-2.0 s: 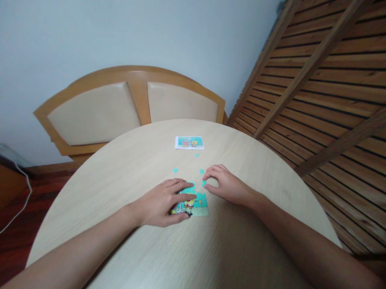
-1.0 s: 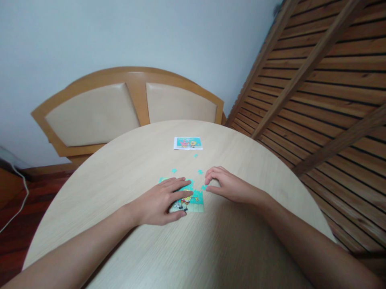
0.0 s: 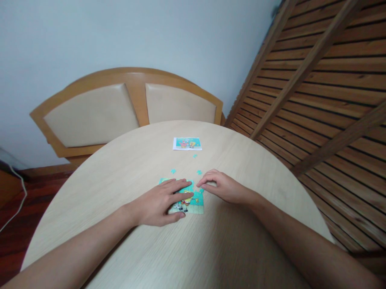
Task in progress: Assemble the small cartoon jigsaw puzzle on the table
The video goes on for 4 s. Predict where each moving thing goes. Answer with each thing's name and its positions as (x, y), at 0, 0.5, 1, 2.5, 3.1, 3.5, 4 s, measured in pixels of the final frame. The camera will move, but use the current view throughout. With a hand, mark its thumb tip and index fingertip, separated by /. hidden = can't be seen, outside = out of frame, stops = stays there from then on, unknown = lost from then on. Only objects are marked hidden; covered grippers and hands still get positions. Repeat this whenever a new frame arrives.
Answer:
cartoon jigsaw puzzle: (181, 197) (182, 200) (183, 202) (184, 205) (183, 205) (183, 206) (179, 209)
small turquoise puzzle piece: (199, 173) (199, 173) (200, 175) (197, 189) (198, 191) (198, 193) hidden
left hand: (183, 217)/(194, 197) (185, 222)/(197, 201) (186, 224)/(196, 202) (185, 224)/(197, 205) (185, 224)/(198, 204) (185, 223)/(197, 204) (182, 192)/(189, 184)
right hand: (200, 186)/(197, 188) (200, 189)/(196, 184) (202, 179)/(198, 174) (198, 188)/(195, 188) (198, 190)/(196, 191) (197, 191)/(196, 193) (197, 195)/(196, 195)

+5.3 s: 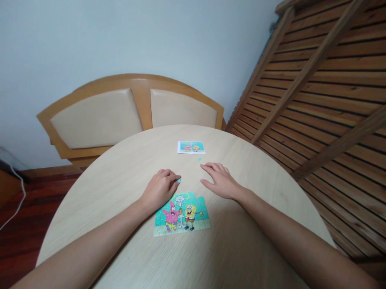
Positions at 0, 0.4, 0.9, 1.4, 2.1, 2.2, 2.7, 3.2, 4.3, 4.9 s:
cartoon jigsaw puzzle: (182, 214) (182, 214) (179, 199) (180, 196) (181, 194) (181, 194) (181, 194) (181, 195) (179, 196) (178, 196)
small turquoise puzzle piece: (199, 160) (197, 166) (194, 176) (194, 176) (194, 177) (194, 177) (195, 178) (195, 179) (193, 181) (193, 183)
left hand: (178, 182)/(182, 179) (188, 195)/(190, 182) (184, 189)/(183, 176) (189, 204)/(192, 190) (189, 213)/(195, 192) (188, 213)/(196, 191) (188, 213)/(196, 191) (189, 212)/(196, 192) (190, 210)/(198, 190) (192, 207)/(197, 189)
right hand: (202, 180)/(200, 166) (198, 173)/(197, 165) (195, 178)/(193, 176) (195, 177)/(193, 176) (194, 180)/(194, 176) (194, 181)/(194, 177) (194, 180)/(195, 180) (194, 180)/(196, 180) (195, 183)/(193, 182) (195, 185)/(192, 184)

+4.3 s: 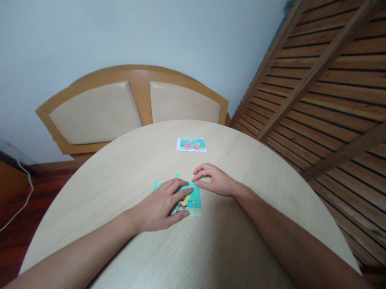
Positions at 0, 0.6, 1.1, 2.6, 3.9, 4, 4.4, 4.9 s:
cartoon jigsaw puzzle: (177, 198) (176, 198) (173, 201) (176, 197) (178, 193) (178, 193) (179, 193) (184, 185)
small turquoise puzzle piece: (177, 176) (177, 176) hidden (192, 177) (192, 177) (192, 177) (191, 178) hidden
left hand: (188, 213)/(198, 192) (190, 210)/(196, 191) (177, 180)/(179, 180) (186, 206)/(192, 191) (184, 213)/(192, 188) (184, 213)/(192, 188) (184, 209)/(193, 188) (178, 193)/(181, 176)
right hand: (195, 184)/(193, 182) (195, 186)/(191, 184) (192, 188)/(187, 188) (193, 176)/(194, 176) (194, 175)/(193, 177) (194, 176)/(193, 177) (192, 179)/(192, 177) (197, 173)/(198, 171)

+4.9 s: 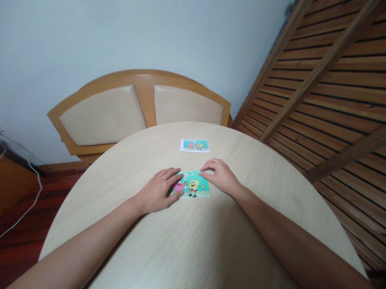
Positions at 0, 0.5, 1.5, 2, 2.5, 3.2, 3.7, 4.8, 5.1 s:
cartoon jigsaw puzzle: (188, 185) (190, 181) (191, 181) (191, 181) (191, 181) (191, 180) (192, 181) (221, 163) (228, 158)
left hand: (182, 192)/(185, 176) (184, 190)/(184, 173) (182, 184)/(183, 175) (182, 184)/(184, 175) (182, 185)/(185, 175) (182, 186)/(189, 180) (182, 185)/(185, 175) (177, 179)/(178, 170) (177, 179)/(178, 170)
right hand: (200, 173)/(201, 171) (196, 177)/(193, 172) (197, 176)/(194, 172) (197, 176)/(194, 173) (196, 177)/(195, 173) (195, 179)/(193, 174) (195, 178)/(193, 173) (219, 162)/(223, 164) (225, 157)/(226, 158)

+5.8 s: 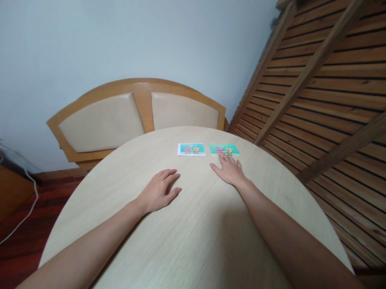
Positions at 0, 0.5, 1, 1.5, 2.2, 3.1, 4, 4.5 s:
cartoon jigsaw puzzle: (225, 150) (225, 150) (225, 150) (224, 152) (201, 175) (201, 179) (197, 176) (194, 173)
left hand: (179, 188)/(181, 176) (189, 179)/(190, 167) (189, 179)/(190, 168) (189, 179)/(190, 168) (191, 187)/(191, 164) (189, 191)/(196, 164) (187, 174)/(188, 161) (187, 169)/(185, 159)
right hand: (211, 163)/(218, 154) (201, 171)/(203, 161) (209, 167)/(209, 162) (212, 166)/(216, 161) (208, 165)/(207, 160) (204, 169)/(203, 169) (202, 166)/(200, 161) (201, 169)/(199, 161)

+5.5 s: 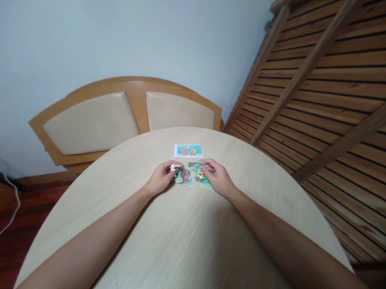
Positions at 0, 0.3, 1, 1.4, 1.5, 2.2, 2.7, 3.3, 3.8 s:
cartoon jigsaw puzzle: (192, 175) (193, 176) (192, 175) (192, 175) (193, 176) (192, 178) (196, 183) (198, 184) (199, 184)
left hand: (181, 171)/(183, 167) (180, 169)/(186, 165) (184, 175)/(187, 165) (184, 177)/(188, 169) (184, 177)/(188, 171) (187, 182)/(191, 173) (187, 180)/(189, 175) (188, 185)/(192, 175) (191, 188)/(192, 177)
right hand: (200, 167)/(197, 164) (203, 167)/(193, 165) (198, 175)/(191, 165) (195, 175)/(191, 167) (195, 173)/(192, 168) (189, 186)/(189, 172) (206, 200)/(201, 176) (207, 190)/(205, 179) (196, 171)/(193, 167)

